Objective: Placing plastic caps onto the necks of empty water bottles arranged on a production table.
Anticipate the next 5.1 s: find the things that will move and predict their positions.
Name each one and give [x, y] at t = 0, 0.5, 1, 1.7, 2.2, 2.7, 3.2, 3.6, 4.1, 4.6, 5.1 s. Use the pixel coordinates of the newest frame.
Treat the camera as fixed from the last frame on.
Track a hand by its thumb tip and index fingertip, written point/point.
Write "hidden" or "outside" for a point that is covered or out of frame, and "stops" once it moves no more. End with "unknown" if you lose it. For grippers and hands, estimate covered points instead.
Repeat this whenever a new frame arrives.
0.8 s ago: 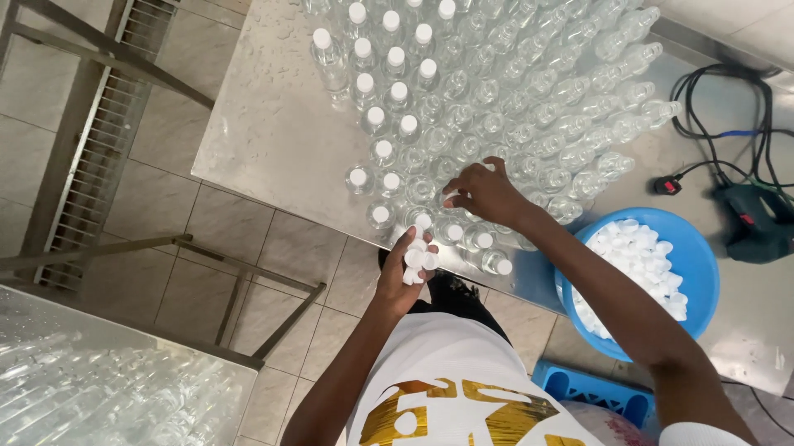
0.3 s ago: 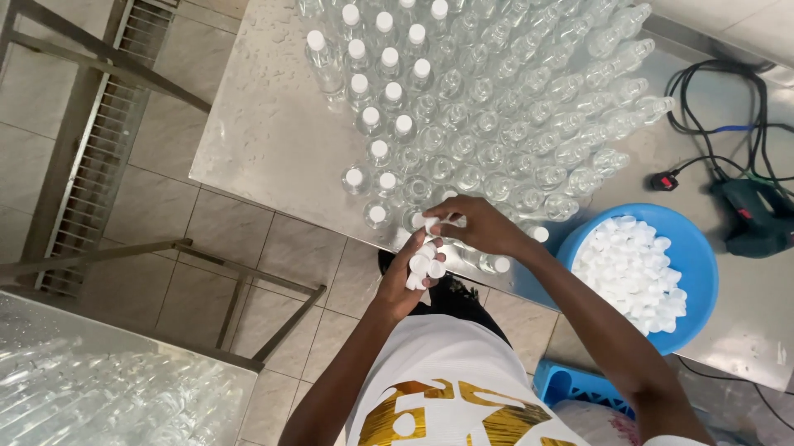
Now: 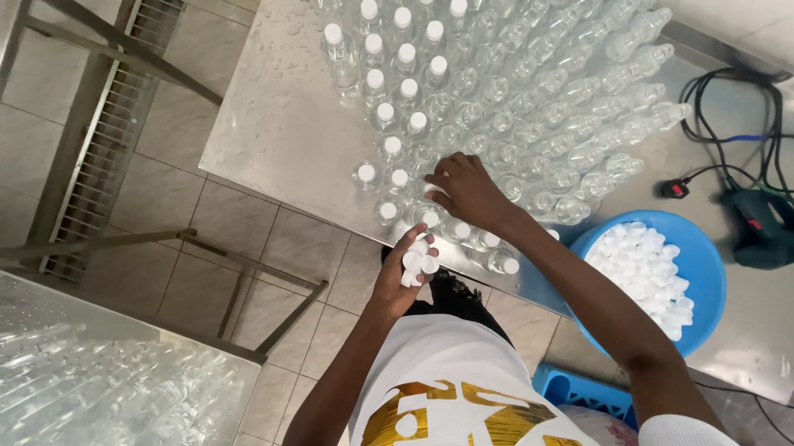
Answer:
handful of white bottle caps: [418, 261] [411, 262] [425, 251] [443, 248] [396, 238] [390, 214] [416, 229] [407, 226] [426, 207] [436, 222] [421, 228]
white bottle cap: [432, 190] [431, 185] [406, 172] stops
white bottle cap: hidden hidden [430, 217] [424, 152] stops
white bottle cap: hidden hidden hidden hidden hidden hidden hidden hidden hidden [462, 206] [488, 171]
left hand: [414, 233]/[426, 225] [407, 233]/[415, 233] [418, 214]/[428, 224] [430, 216]/[446, 226] [390, 202]/[401, 213] [390, 178]/[397, 190] [418, 189]/[423, 205] [406, 189]/[410, 202] [427, 170]/[429, 182] [453, 188]/[453, 198] [433, 201]/[431, 206]
right hand: [431, 195]/[430, 182] [424, 193]/[427, 183] [431, 227]/[423, 209] [420, 162]/[420, 148] [413, 154]/[417, 150] [415, 161]/[414, 150] [455, 180]/[462, 159] [455, 169]/[456, 158] [452, 165]/[455, 154] [460, 218]/[462, 194] [485, 177]/[485, 166]

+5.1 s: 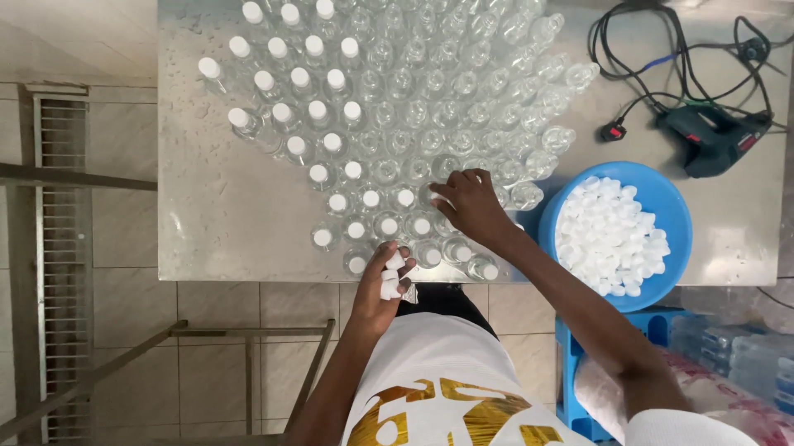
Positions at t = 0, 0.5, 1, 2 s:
handful of white bottle caps: [393, 276] [393, 277] [409, 266] [407, 274]
left hand: [395, 247]/[395, 251] [395, 246]/[395, 250] [406, 226]/[417, 236] [413, 241]/[414, 247]
right hand: [436, 202]/[432, 190] [433, 199]/[433, 195] [440, 225]/[435, 207] [468, 205]/[467, 187]

